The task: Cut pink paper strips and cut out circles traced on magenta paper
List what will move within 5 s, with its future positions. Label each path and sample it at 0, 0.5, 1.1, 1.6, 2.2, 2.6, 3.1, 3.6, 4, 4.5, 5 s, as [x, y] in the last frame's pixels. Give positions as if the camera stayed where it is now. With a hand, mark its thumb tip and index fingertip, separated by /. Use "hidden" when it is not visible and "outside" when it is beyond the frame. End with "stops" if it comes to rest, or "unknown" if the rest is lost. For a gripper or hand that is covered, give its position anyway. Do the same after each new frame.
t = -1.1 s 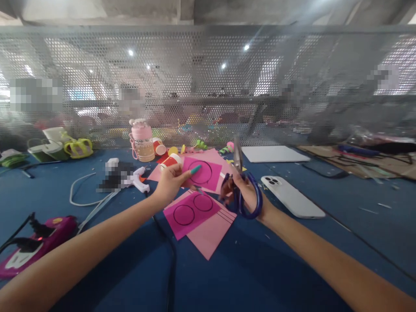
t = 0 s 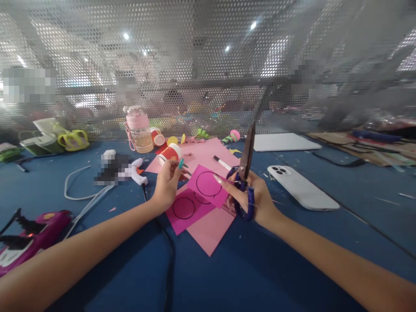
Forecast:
blue-handled scissors: [244, 178] [244, 175] [243, 173] [235, 180] [242, 177] [236, 187] [235, 184] stops
magenta paper with one circle: [209, 185] [210, 184] [213, 185] [209, 198] [192, 153] [193, 147] [205, 157] stops
left hand: [185, 164]/[184, 169] [198, 177]/[190, 189] [187, 161]/[189, 169] [192, 163]/[197, 167] [194, 156]/[189, 157] [190, 152]/[193, 156] [203, 163]/[209, 168] [202, 164]/[207, 169] [202, 165]/[206, 170] [206, 164]/[209, 173] [206, 165]/[211, 170]
right hand: [216, 181]/[233, 183] [218, 180]/[233, 180] [219, 179]/[233, 178] [214, 194]/[228, 188] [229, 171]/[226, 183] [220, 179]/[226, 194] stops

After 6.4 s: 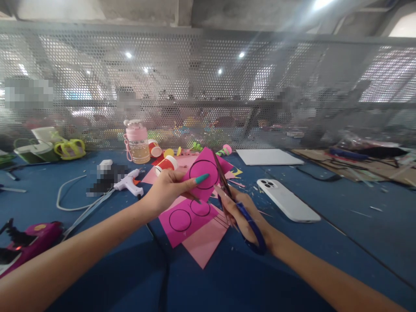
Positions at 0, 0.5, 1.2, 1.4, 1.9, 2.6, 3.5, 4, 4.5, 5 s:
magenta paper with one circle: [203, 174] [203, 174] [202, 175] [202, 175] [201, 173] [202, 175] [201, 178] [199, 180] stops
left hand: [205, 181]/[203, 187] [206, 181]/[202, 187] [202, 182]/[198, 188] [203, 182]/[199, 187] [204, 178]/[198, 183] [205, 179]/[195, 185] [200, 180]/[198, 185] [198, 182]/[194, 187] stops
right hand: [216, 191]/[222, 205] [216, 191]/[226, 205] [215, 193]/[220, 204] [215, 192]/[222, 205] [215, 194]/[221, 206] [215, 194]/[222, 206] [214, 196]/[219, 206] [213, 197]/[218, 207] [213, 200]/[212, 204] [209, 199]/[212, 205]

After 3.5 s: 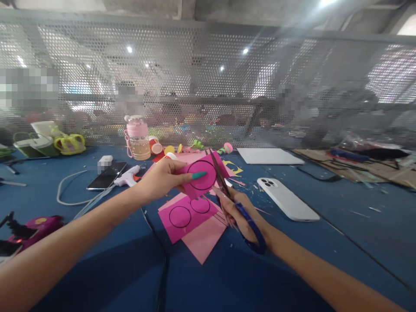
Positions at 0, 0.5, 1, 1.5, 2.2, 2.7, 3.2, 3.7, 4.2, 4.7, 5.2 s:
magenta paper with one circle: [202, 175] [200, 177] [199, 177] [197, 179] [196, 182] [195, 182] [195, 185] [203, 176] stops
left hand: [201, 177]/[198, 182] [199, 179]/[195, 184] [198, 179]/[194, 183] [196, 181]/[192, 185] [193, 184]/[190, 186] [191, 184]/[191, 186] [190, 185]/[189, 188] [205, 180]/[203, 182] [208, 180]/[197, 183] [201, 181]/[194, 184] [203, 177]/[196, 186]

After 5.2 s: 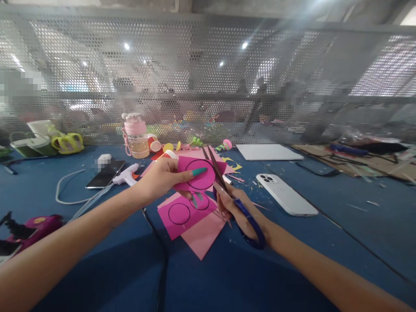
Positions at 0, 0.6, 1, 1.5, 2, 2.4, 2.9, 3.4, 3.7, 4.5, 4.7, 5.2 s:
blue-handled scissors: [227, 191] [226, 191] [226, 191] [225, 192] [224, 195] [223, 196] [222, 200] [226, 186] [229, 184] [228, 182] [224, 189] [225, 189]
magenta paper with one circle: [200, 174] [199, 174] [198, 174] [197, 175] [193, 178] [191, 179] [190, 188] [200, 197] [200, 194] [187, 172] [188, 163] [191, 164]
left hand: [201, 174]/[194, 183] [202, 175]/[197, 181] [198, 173]/[196, 178] [198, 175]/[195, 180] [197, 178]/[192, 185] [193, 180]/[190, 185] [193, 188]/[187, 193] [203, 196]/[195, 190] [201, 189]/[196, 184] [190, 176]/[180, 155] [190, 167]/[183, 145] [195, 168]/[189, 143]
right hand: [209, 192]/[213, 198] [210, 192]/[213, 199] [213, 189]/[211, 200] [207, 192]/[221, 202] [209, 192]/[214, 204] [208, 193]/[216, 206] [204, 201]/[217, 210] [214, 188]/[213, 203] [209, 192]/[209, 190] [220, 179]/[220, 198] [209, 191]/[215, 201] [210, 191]/[213, 199]

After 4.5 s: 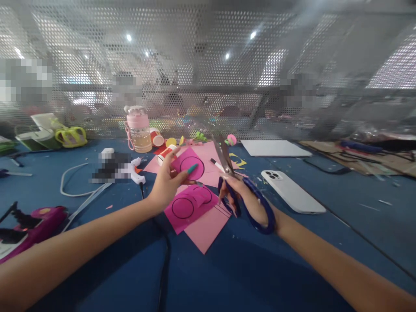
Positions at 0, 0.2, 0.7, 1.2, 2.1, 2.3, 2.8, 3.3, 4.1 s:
blue-handled scissors: [231, 177] [228, 184] [229, 184] stops
magenta paper with one circle: [190, 166] [191, 157] [194, 158] [196, 161] stops
left hand: [192, 170]/[183, 148] [192, 160]/[185, 138] [198, 162]/[192, 136] [201, 166]/[189, 145] [202, 169]/[188, 147] [202, 168]/[187, 149] [202, 168]/[187, 146] [201, 166]/[188, 145] [203, 165]/[197, 139]
right hand: [224, 173]/[223, 193] [212, 186]/[218, 196] [213, 185]/[215, 194] [214, 184]/[220, 201] [216, 184]/[221, 200] [216, 185]/[222, 201] [212, 190]/[207, 193] [215, 183]/[218, 198] [214, 183]/[220, 198]

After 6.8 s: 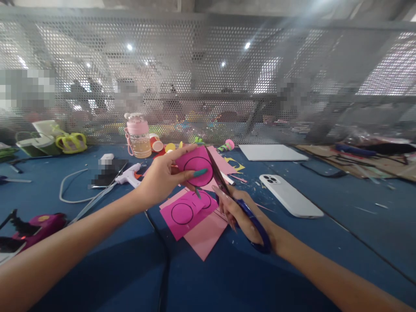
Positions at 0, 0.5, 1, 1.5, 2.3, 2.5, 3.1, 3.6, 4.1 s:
left hand: [199, 173]/[198, 145] [198, 173]/[198, 145] [198, 173]/[199, 145] [199, 177]/[201, 146] [198, 177]/[202, 145] [198, 178]/[202, 145] [208, 173]/[200, 165] [209, 177]/[203, 187] [207, 177]/[203, 194]

